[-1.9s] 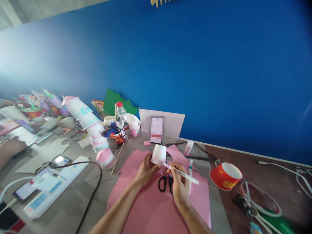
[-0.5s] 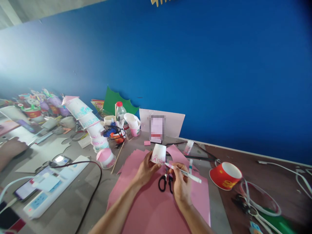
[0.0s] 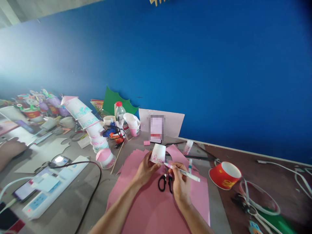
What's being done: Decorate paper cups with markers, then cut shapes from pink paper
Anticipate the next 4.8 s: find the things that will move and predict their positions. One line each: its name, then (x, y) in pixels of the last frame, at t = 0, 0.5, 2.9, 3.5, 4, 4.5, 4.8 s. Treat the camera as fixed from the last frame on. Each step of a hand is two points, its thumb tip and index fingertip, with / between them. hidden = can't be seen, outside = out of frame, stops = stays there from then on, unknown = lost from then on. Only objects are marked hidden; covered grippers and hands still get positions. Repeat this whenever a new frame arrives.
small white paper cup with pink drawing: (158, 153) (158, 153) (136, 144) (135, 141) (134, 138) stops
white marker with pink tip: (182, 172) (182, 172) (160, 175) (159, 173) (161, 172) (160, 172) (158, 174)
left hand: (161, 162)/(157, 150) (161, 162)/(156, 150) (139, 150)/(133, 144) unknown
right hand: (173, 163)/(172, 167) (173, 163)/(172, 167) (161, 174)/(154, 160) (160, 171)/(154, 159) (162, 170)/(155, 159) (161, 172)/(155, 160) (159, 174)/(152, 162)

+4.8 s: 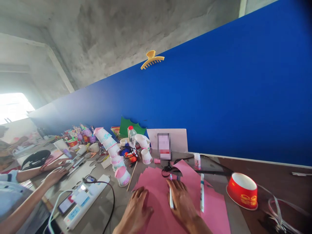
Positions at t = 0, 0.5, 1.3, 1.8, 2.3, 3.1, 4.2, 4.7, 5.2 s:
white marker with pink tip: (171, 192) (171, 193) (171, 193) (176, 187) (172, 193) (189, 170) (180, 138) (201, 189) (175, 213)
large pink paper sheet: (160, 201) (160, 201) (157, 203) (157, 204) (153, 198) (149, 208) (143, 215) stops
small pink paper scrap: (188, 173) (188, 173) (188, 173) (188, 173) (188, 173) (183, 170) (172, 154) (179, 194) (160, 176)
left hand: (147, 208)/(148, 191) (146, 197)/(146, 194) (151, 185)/(150, 187) (158, 181)/(157, 182) (148, 179)/(151, 179) (145, 178)/(145, 169) (158, 183)/(156, 171) (166, 193)/(164, 179) (151, 177)/(151, 171)
right hand: (172, 192)/(164, 179) (171, 192)/(164, 181) (172, 193)/(165, 181) (174, 185)/(170, 174) (170, 193)/(163, 182) (187, 171)/(180, 161) (174, 145)/(170, 137) (190, 184)/(190, 178) (173, 209)/(163, 205)

